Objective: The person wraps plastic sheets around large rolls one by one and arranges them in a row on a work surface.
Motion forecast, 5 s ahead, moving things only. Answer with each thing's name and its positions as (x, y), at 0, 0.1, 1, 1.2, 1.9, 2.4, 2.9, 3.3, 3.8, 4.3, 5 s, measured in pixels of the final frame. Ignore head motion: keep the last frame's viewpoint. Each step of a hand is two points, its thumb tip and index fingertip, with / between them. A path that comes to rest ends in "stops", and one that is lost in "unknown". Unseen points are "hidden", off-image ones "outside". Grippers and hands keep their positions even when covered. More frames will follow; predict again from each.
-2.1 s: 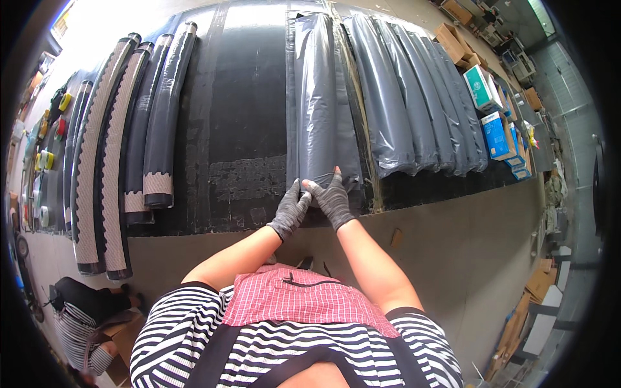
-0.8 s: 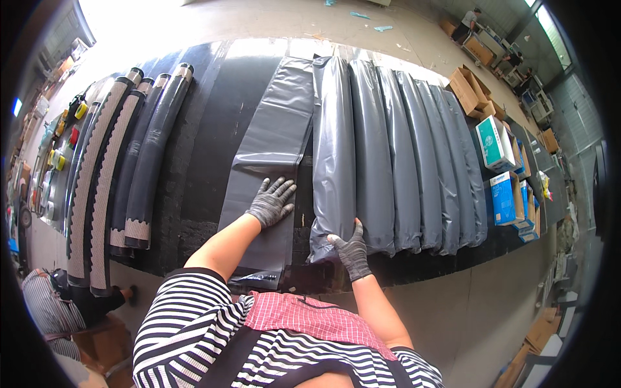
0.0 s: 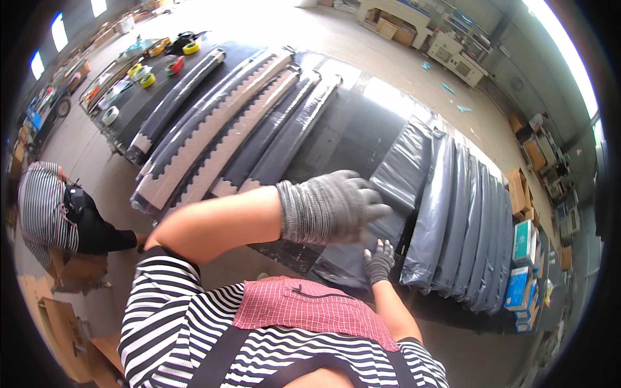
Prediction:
stack of flat grey plastic bags: (396, 184) (389, 206) (389, 206) (389, 206) (389, 206) (389, 206) (389, 206) (389, 206) (389, 206) (397, 196) (389, 162)
left hand: (363, 242)/(383, 214) (392, 318)/(442, 277) outside unknown
right hand: (366, 252)/(381, 240) (366, 251)/(380, 239) (365, 253)/(379, 242) (362, 249)/(377, 238) (328, 235)/(334, 221) (331, 237)/(339, 224) (334, 234)/(343, 223) (331, 231)/(339, 220) (361, 248)/(374, 237) (402, 200)/(412, 193) (383, 160)/(390, 153)

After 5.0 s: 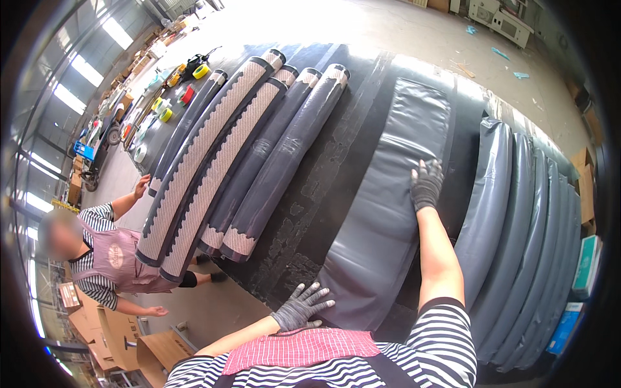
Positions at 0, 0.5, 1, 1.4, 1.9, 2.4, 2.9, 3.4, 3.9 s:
stack of flat grey plastic bags: (390, 199) (358, 172) (340, 172) (299, 218) (211, 272) stops
long dark mat roll with pink edging: (194, 150) (194, 150) (194, 150) (194, 150) (212, 162) (222, 173) (333, 197) (382, 273) (377, 282)
left hand: (320, 321)/(332, 300) (310, 294)/(314, 270) (314, 281)/(318, 258) (306, 291)/(313, 271) (201, 187)/(191, 155) (195, 168)/(210, 158) (290, 214)/(305, 179) (308, 287)/(325, 262) (307, 285)/(326, 271)
right hand: (416, 171)/(426, 160) (385, 136)/(394, 128) (399, 152)/(410, 139) (348, 281)/(358, 263) (341, 291)/(349, 279) (325, 294)/(350, 279) (335, 286)/(346, 278) (369, 341)/(385, 323) (361, 300)/(388, 277)

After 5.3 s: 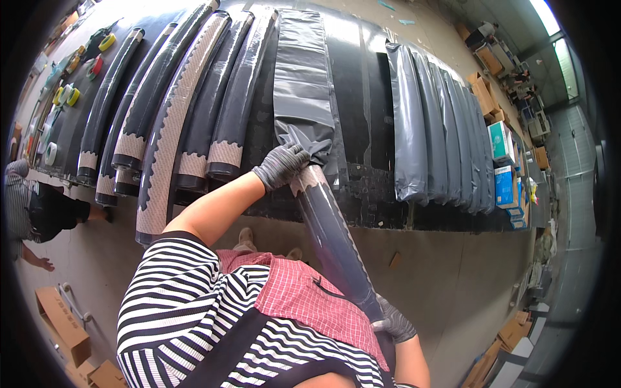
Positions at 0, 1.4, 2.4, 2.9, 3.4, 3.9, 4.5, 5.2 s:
long dark mat roll with pink edging: (335, 242) (332, 166) (321, 104) (313, 135) (313, 135) (321, 133) (318, 121) (318, 121)
long grey plastic bag: (302, 92) (336, 98) (321, 104) (310, 139) (315, 145) (322, 138) (318, 134) (313, 113)
left hand: (304, 162)/(303, 158) (307, 165)/(304, 164) (286, 204)/(285, 200) (281, 240)/(281, 235) (281, 245)/(282, 241) (281, 220)/(305, 214) (289, 208)/(291, 203) (283, 191)/(277, 182)
right hand: (368, 328)/(368, 291) (334, 153)/(347, 151) (328, 199)/(326, 194) (317, 254)/(321, 255) (295, 240)/(295, 236) (349, 266)/(352, 259) (337, 211)/(336, 208) (323, 190)/(338, 179)

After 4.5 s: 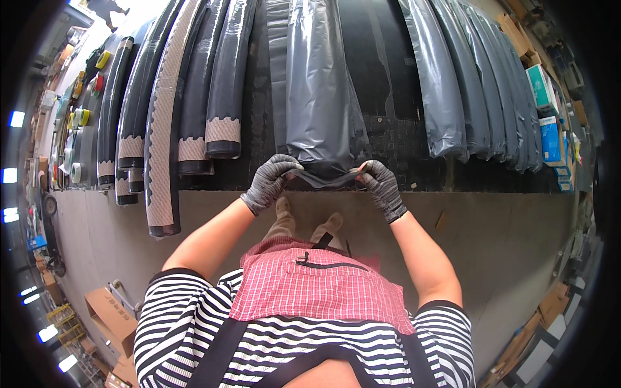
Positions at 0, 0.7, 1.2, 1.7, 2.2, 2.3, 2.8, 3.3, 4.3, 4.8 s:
long dark mat roll with pink edging: (318, 82) (318, 82) (320, 60) (408, 53) stops
dark mat roll with pink edging: (227, 73) (227, 73) (227, 73) (227, 73) (227, 73) (227, 73) (239, 57) (327, 85) (347, 183) (348, 217)
long grey plastic bag: (318, 87) (312, 65) (321, 62) (406, 54) stops
left hand: (298, 177)/(301, 171) (295, 158)/(288, 148) (319, 118)/(312, 107) (399, 114)/(384, 93) (355, 136)/(359, 130) (316, 112)/(319, 110) (252, 76)/(230, 70) (311, 134)/(315, 121) (312, 140)/(317, 135) (309, 125)/(309, 124)
right hand: (359, 174)/(358, 170) (338, 151)/(355, 136) (314, 152)/(352, 133) (409, 130)/(431, 116) (350, 110)/(346, 92) (336, 121)/(330, 106) (341, 157)/(344, 142) (333, 137)/(367, 116) (372, 282)/(389, 235) (378, 299)/(397, 265)

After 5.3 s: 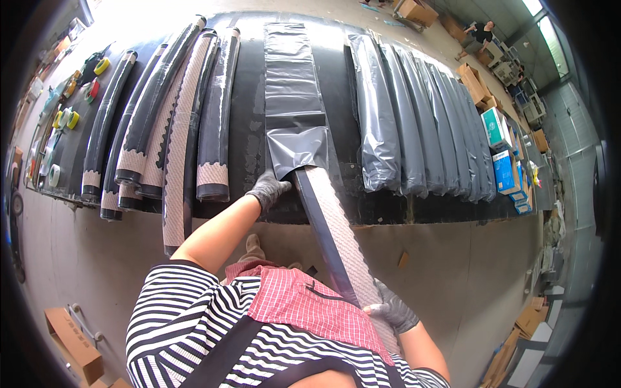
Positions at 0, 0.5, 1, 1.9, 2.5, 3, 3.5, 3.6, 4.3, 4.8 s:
dark mat roll with pink edging: (335, 238) (328, 197) (294, 168) (290, 132) (308, 150) (308, 150) (308, 150) (308, 150) (308, 150) (302, 130)
long grey plastic bag: (294, 107) (292, 112) (282, 86) (291, 131) (307, 136) (303, 158) (308, 158) (305, 155) (304, 140) (299, 127)
left hand: (290, 183)/(280, 175) (292, 162)/(290, 160) (271, 125)/(269, 120) (287, 244)/(289, 240) (288, 240)/(287, 240) (290, 263)/(291, 256) (285, 264)/(288, 250) (277, 257)/(284, 234) (294, 233)/(299, 224) (290, 213)/(285, 216)
right hand: (365, 312)/(369, 273) (324, 212)/(334, 188) (295, 126)/(319, 117) (325, 220)/(321, 219) (334, 239)/(333, 240) (299, 260)/(295, 253) (366, 304)/(368, 304) (371, 311)/(374, 310) (344, 219)/(344, 217) (329, 209)/(332, 212)

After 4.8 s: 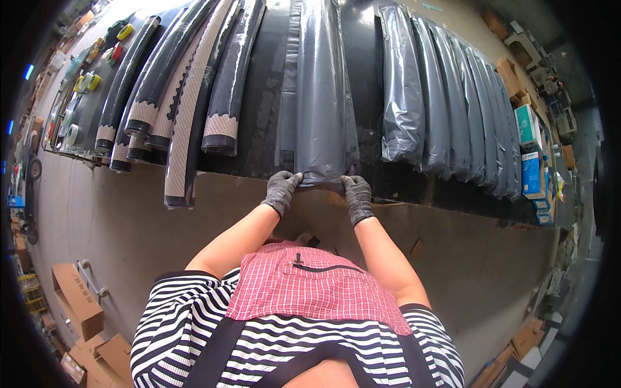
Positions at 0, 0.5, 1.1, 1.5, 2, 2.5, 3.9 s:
dark mat roll with pink edging: (321, 89) (314, 84) (374, 74) (369, 71) (373, 74) stops
dark mat roll with pink edging: (229, 73) (229, 73) (229, 73) (229, 73) (245, 71) (290, 79) (326, 220)
long grey plastic bag: (321, 89) (314, 85) (374, 76) stops
long grey plastic bag: hidden hidden (311, 57) (311, 57) (311, 57) (311, 57) (311, 71)
left hand: (301, 175)/(296, 178) (300, 156)/(292, 143) (356, 127)/(353, 114) (330, 162)/(339, 149) (243, 96)/(220, 81) (287, 88)/(288, 86) (304, 143)/(306, 141)
right hand: (343, 177)/(346, 181) (310, 164)/(339, 151) (369, 145)/(399, 123) (354, 133)/(362, 113) (327, 151)/(337, 144) (298, 123)/(325, 108) (331, 302)/(344, 282)

